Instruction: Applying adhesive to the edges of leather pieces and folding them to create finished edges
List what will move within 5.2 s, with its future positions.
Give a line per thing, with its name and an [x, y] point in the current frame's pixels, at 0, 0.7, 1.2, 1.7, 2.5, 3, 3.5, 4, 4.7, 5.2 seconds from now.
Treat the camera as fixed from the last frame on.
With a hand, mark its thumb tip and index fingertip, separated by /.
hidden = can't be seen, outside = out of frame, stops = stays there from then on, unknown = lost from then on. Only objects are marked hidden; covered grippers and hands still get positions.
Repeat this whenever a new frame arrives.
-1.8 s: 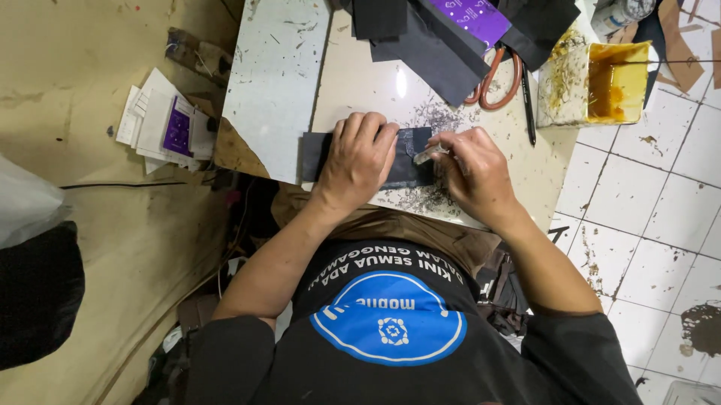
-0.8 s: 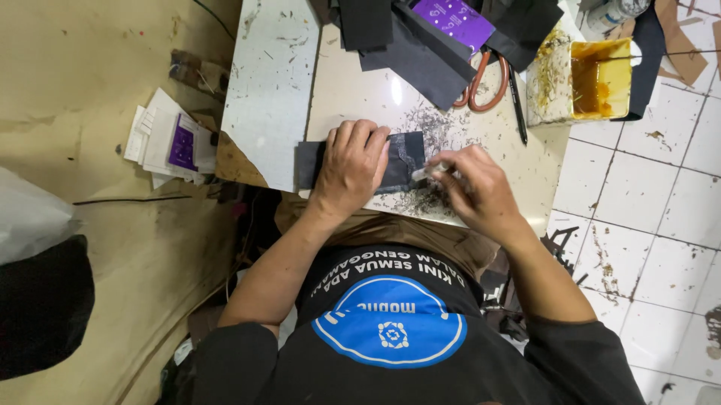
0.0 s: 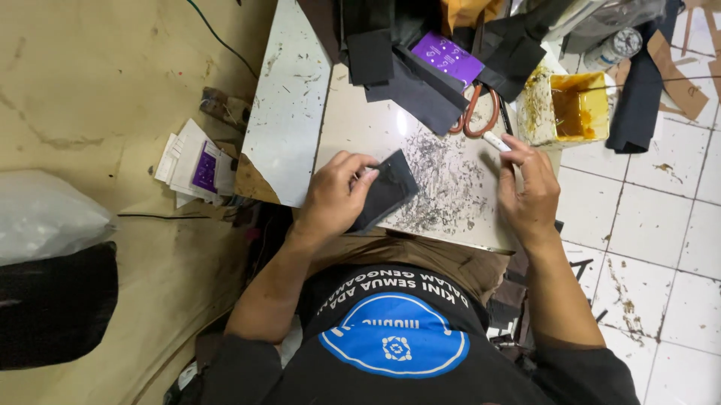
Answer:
left hand: [375, 173]/[376, 161] [355, 222]/[372, 211] [376, 218]/[365, 223] [367, 198]/[358, 204] [370, 193]/[361, 200] stops
right hand: [505, 157]/[503, 157] [418, 225]/[409, 211] [401, 228]/[400, 205] [401, 196]/[402, 189] [404, 200]/[392, 184] [406, 197]/[392, 181] [404, 196]/[391, 180] [405, 192]/[391, 180] [404, 191]/[391, 180] [398, 180]/[389, 171]

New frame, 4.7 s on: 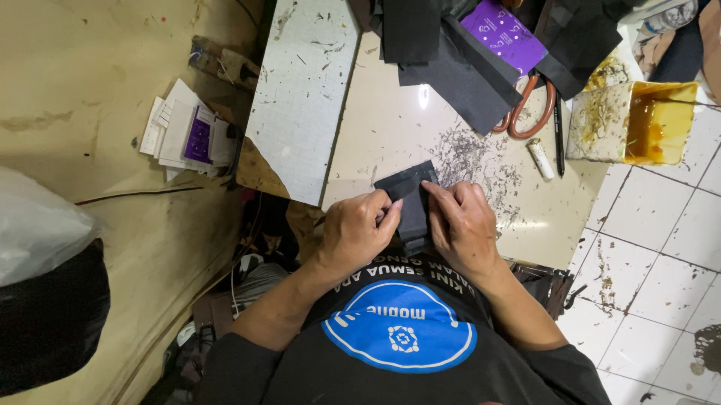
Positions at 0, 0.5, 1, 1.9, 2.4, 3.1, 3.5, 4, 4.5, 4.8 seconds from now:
black leather piece: [410, 205] [409, 199] [407, 198] [417, 211] [446, 202] [456, 197] [439, 197] [426, 203] [422, 199] [421, 198]
left hand: [399, 204]/[386, 211] [398, 201]/[387, 208] [396, 198]/[386, 207] [405, 198]/[399, 202] [412, 198]/[405, 202] [421, 229]/[416, 227] [428, 224]/[421, 221] [407, 216]/[402, 223] [409, 206]/[401, 212] [408, 200]/[399, 207]
right hand: [437, 201]/[424, 188] [431, 188]/[422, 177] [433, 188]/[421, 178] [435, 212]/[432, 196] [462, 213]/[463, 194] [479, 198]/[481, 192] [514, 173]/[516, 169] [447, 227]/[462, 223] [442, 207]/[445, 198] [441, 197]/[437, 187]

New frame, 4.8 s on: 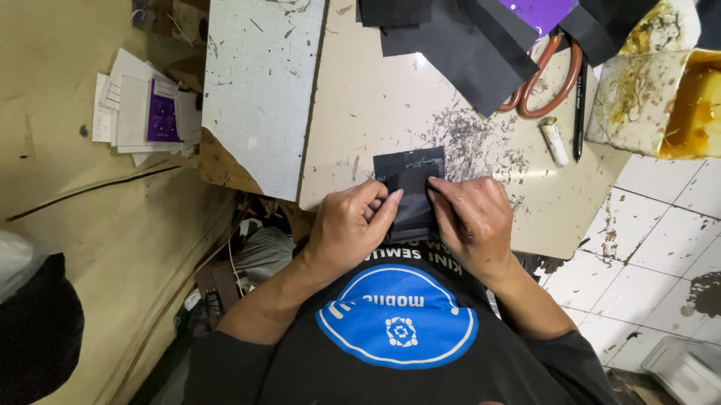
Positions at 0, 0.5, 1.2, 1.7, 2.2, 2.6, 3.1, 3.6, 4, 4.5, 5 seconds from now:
black leather piece: [410, 195] [410, 192] [412, 197] [411, 198] [408, 200] [412, 202] [423, 192] [413, 207] [417, 224] [414, 233] [413, 223]
left hand: [396, 197]/[386, 204] [397, 192]/[386, 200] [400, 201]/[390, 208] [398, 200]/[387, 209] [393, 207]/[376, 206] [380, 203]/[398, 180] [434, 224]/[456, 191] [383, 230]/[362, 189] [416, 253]/[411, 215] [413, 255]/[423, 222] [402, 229]/[376, 176]
right hand: [433, 192]/[429, 182] [435, 190]/[429, 177] [437, 188]/[427, 178] [429, 185]/[422, 177] [430, 196]/[411, 178] [439, 205]/[426, 184] [453, 193]/[450, 184] [446, 185]/[455, 179] [350, 150]/[348, 85] [341, 191]/[338, 135] [471, 202]/[478, 165]

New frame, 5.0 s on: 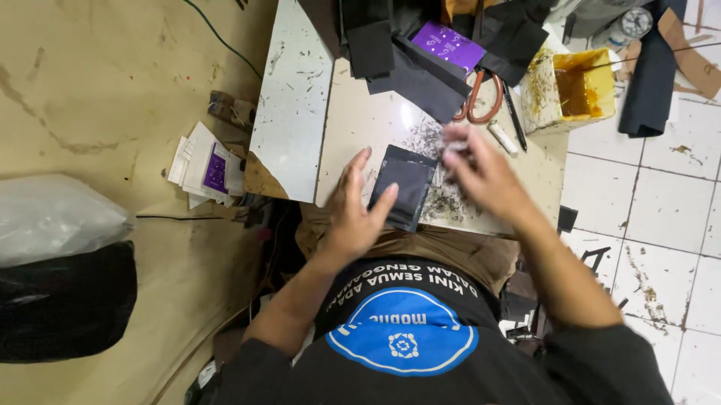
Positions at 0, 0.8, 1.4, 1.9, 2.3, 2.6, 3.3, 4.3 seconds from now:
black leather piece: [402, 188] [429, 202] [432, 204] [426, 209] [423, 211] [417, 210] [392, 216] hidden
left hand: [394, 192]/[371, 154] [438, 204]/[432, 151] [436, 202]/[428, 151] [433, 196]/[416, 150] [430, 195]/[412, 157] [435, 199]/[420, 156] [401, 186]/[393, 143] [382, 179]/[372, 151]
right hand: [441, 162]/[440, 135] [447, 180]/[448, 144] [473, 177]/[480, 139] [446, 198]/[462, 154] [440, 197]/[455, 151] [452, 190]/[471, 143] [475, 157]/[483, 135] [449, 170]/[451, 161]

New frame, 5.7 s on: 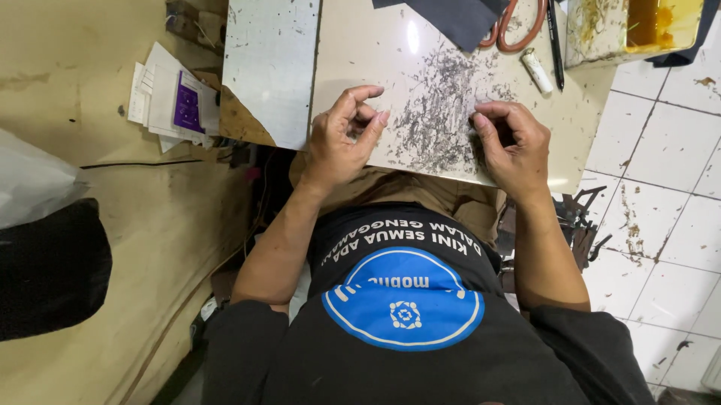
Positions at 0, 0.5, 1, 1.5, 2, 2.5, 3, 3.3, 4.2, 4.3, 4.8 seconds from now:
left hand: [383, 115]/[380, 94] [380, 115]/[379, 93] [379, 118]/[378, 99] [373, 175]/[372, 157] [371, 172]/[371, 157] [373, 167]/[374, 154] [374, 162]/[373, 146] [377, 177]/[374, 162] [379, 176]/[380, 163] [380, 174]/[380, 161] [379, 171]/[379, 155]

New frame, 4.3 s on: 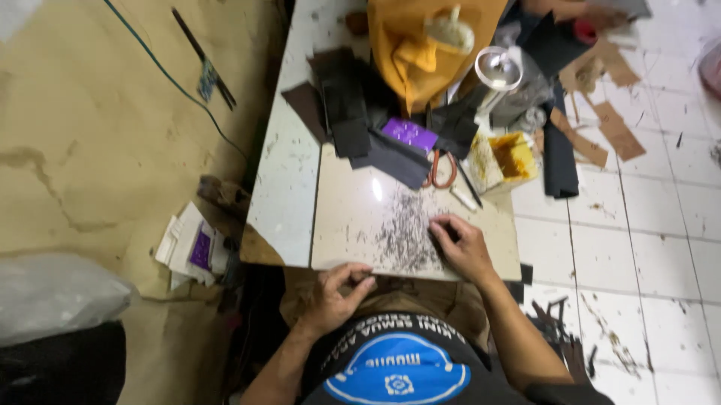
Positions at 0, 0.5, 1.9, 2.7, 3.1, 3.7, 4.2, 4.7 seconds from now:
black leather piece: hidden hidden [394, 282] [402, 287] [406, 289] [411, 251] [402, 244] [395, 225]
left hand: [371, 282]/[369, 272] [369, 280]/[368, 268] [391, 233]/[386, 216] [411, 265]/[410, 255] [396, 291]/[394, 283] [371, 301]/[378, 254] [386, 242]/[379, 220] [377, 228]/[390, 208]
right hand: [433, 227]/[431, 224] [432, 231]/[430, 228] [434, 223]/[431, 220] [433, 218]/[428, 214] [435, 222]/[430, 218] [439, 230]/[436, 226] [418, 239]/[412, 226] [421, 231]/[416, 217]

